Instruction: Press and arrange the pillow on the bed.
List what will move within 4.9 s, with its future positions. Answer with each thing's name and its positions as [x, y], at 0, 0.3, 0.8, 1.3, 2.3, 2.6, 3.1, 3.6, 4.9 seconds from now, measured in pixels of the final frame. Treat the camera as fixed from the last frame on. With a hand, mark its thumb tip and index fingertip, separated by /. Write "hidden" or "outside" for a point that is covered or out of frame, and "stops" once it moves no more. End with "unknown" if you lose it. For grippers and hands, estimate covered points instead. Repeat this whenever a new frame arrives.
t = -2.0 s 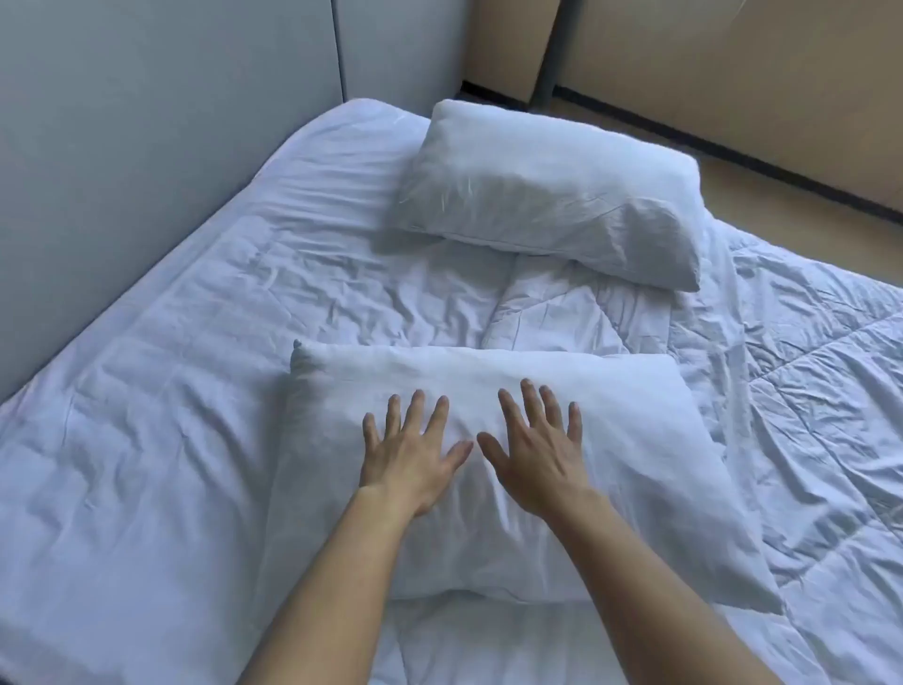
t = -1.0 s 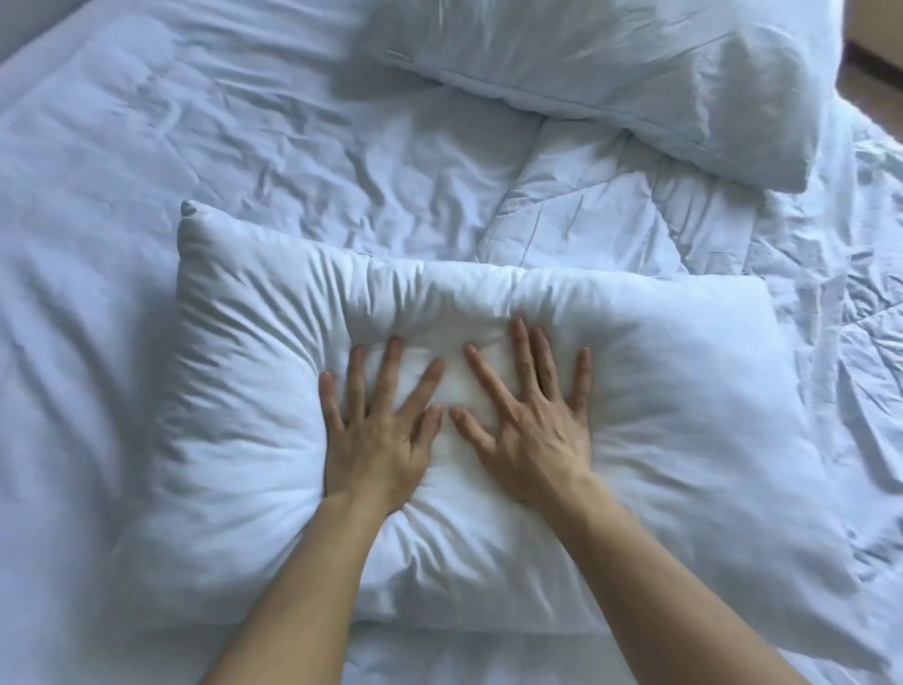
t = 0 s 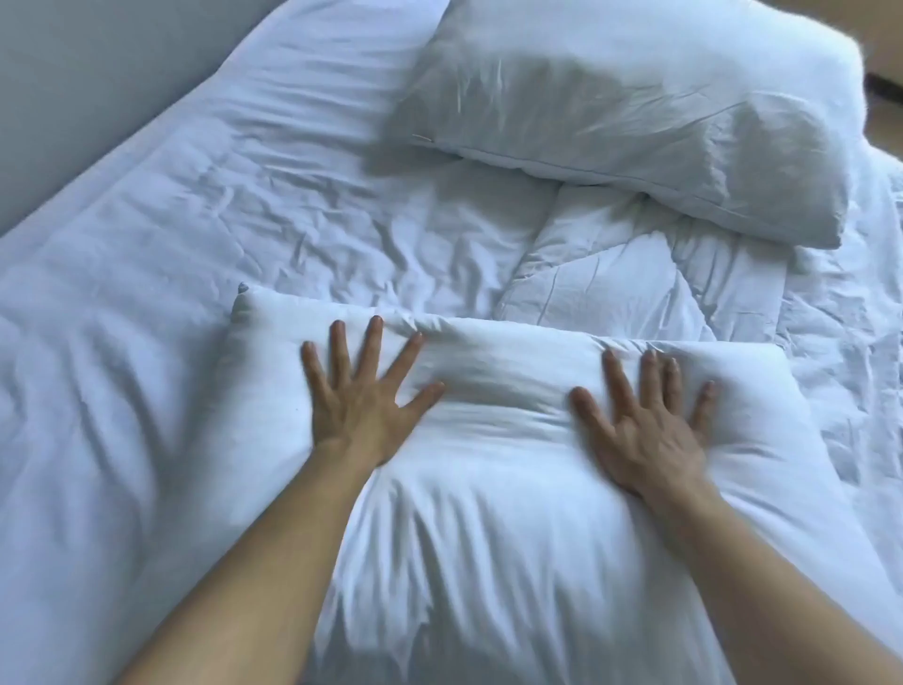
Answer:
white pillow: [508, 494] [506, 491] [491, 508] [483, 522] [501, 539] [490, 529] [514, 518] [548, 509] [550, 509]
left hand: [439, 385]/[412, 331] [379, 367]/[343, 317] [373, 437]/[347, 366] [374, 460]/[351, 391] [312, 575]/[285, 497] [573, 602]/[547, 504] [733, 578]/[720, 495] [468, 408]/[436, 354] [391, 329]/[370, 335]
right hand: [583, 390]/[615, 348] [627, 391]/[661, 362] [395, 395]/[428, 337] [372, 433]/[405, 374] [427, 564]/[461, 483] [612, 576]/[650, 502] [771, 562]/[817, 506] [624, 408]/[654, 362] [645, 346]/[666, 369]

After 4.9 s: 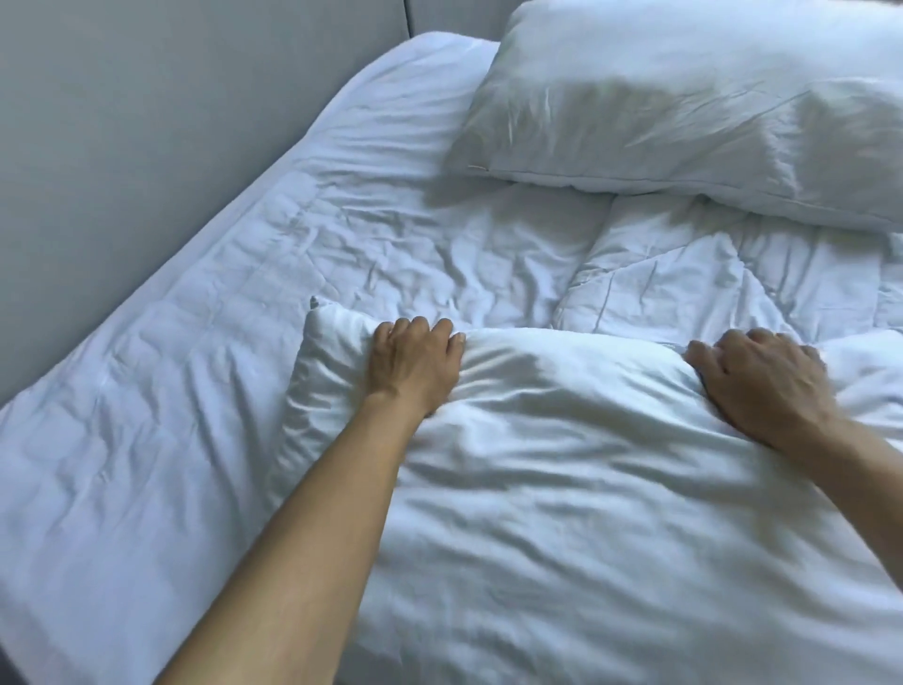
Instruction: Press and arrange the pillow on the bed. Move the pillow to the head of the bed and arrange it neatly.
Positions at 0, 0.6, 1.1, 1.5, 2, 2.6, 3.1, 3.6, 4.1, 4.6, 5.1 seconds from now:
white pillow: [607, 501] outside outside outside outside outside outside outside [15, 332] [22, 328] [1, 332]
left hand: [452, 337]/[433, 344] outside/[249, 651] [254, 661]/[225, 643] unknown
right hand: [694, 343]/[719, 367] outside outside unknown

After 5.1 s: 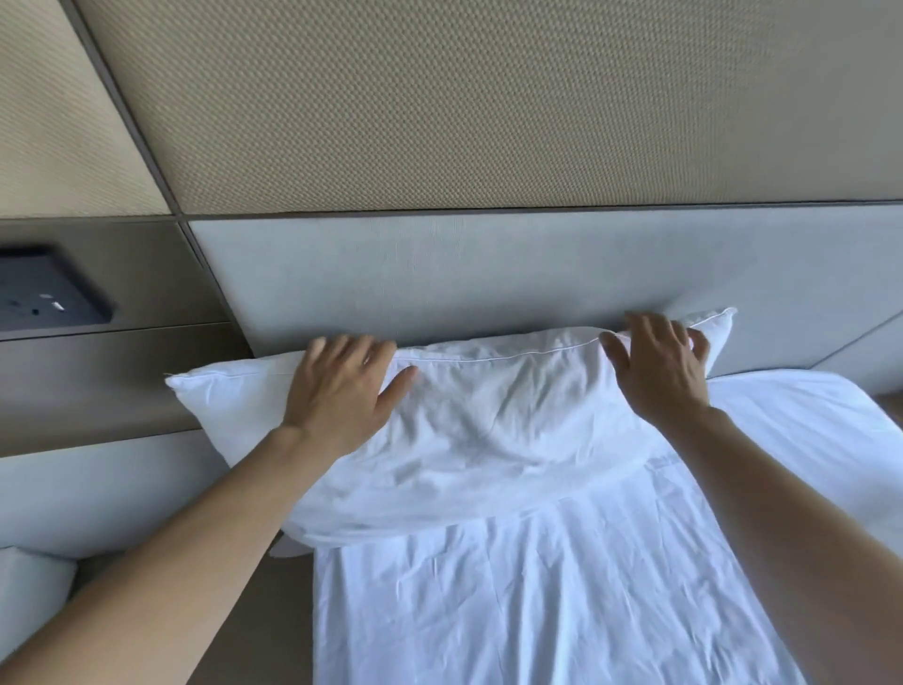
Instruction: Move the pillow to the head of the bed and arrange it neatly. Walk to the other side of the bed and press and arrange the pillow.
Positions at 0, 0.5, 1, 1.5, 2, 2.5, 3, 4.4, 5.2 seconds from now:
white pillow: [480, 431] [475, 400] stops
left hand: [405, 361]/[372, 362] [430, 537]/[412, 427] outside unknown
right hand: [609, 338]/[629, 331] [625, 516]/[697, 431] outside unknown

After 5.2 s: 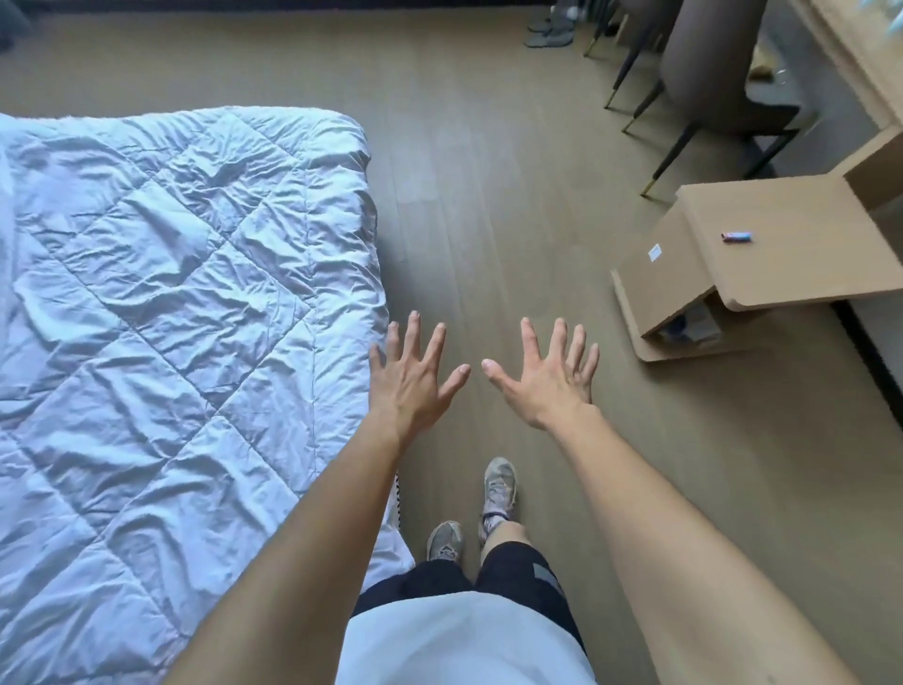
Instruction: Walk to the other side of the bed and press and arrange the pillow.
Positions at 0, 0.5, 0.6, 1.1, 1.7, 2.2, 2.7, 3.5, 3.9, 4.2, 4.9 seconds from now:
left hand: [464, 365]/[436, 322] [446, 219]/[413, 200] [441, 195]/[409, 181] [392, 85]/[367, 79] outside outside outside outside outside outside outside
right hand: [488, 360]/[531, 319] [473, 213]/[495, 183] [469, 189]/[489, 161] [428, 74]/[446, 54] outside outside outside outside outside outside outside

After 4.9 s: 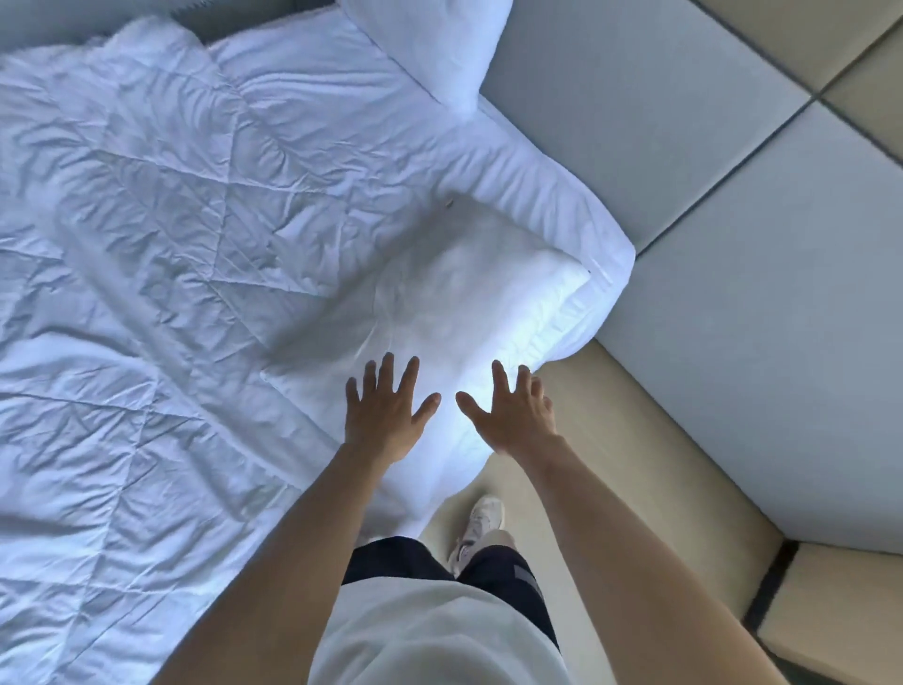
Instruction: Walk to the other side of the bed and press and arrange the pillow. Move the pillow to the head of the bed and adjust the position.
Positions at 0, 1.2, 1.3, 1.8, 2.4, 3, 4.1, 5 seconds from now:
white pillow: [430, 325] [438, 326] [438, 326] [440, 330] [459, 317] [450, 324] [453, 321] [424, 319]
left hand: [432, 395]/[410, 357] [388, 350]/[362, 341] [390, 348]/[362, 339] [398, 349]/[371, 336] [468, 323]/[436, 309] [473, 342]/[448, 330] [422, 349]/[392, 342] [332, 309]/[325, 334]
right hand: [461, 394]/[499, 361] [394, 345]/[383, 321] [394, 345]/[383, 318] [407, 318]/[395, 291] [466, 312]/[446, 289] [480, 335]/[464, 317] [471, 301]/[459, 278] [415, 234]/[426, 238]

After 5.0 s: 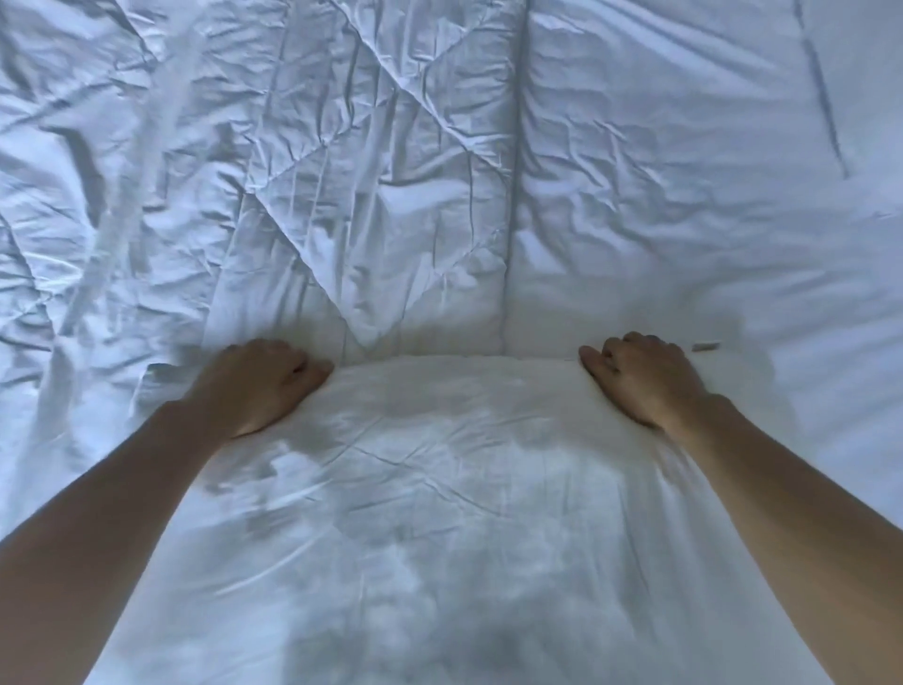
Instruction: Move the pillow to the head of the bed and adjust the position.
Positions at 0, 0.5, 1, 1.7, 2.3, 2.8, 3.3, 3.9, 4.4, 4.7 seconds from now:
white pillow: [459, 508] [474, 502] outside hidden hidden outside outside outside outside outside
left hand: [329, 364]/[298, 387] [300, 293]/[210, 342] [231, 461]/[68, 505] unknown
right hand: [588, 346]/[607, 362] [704, 293]/[736, 347] outside unknown

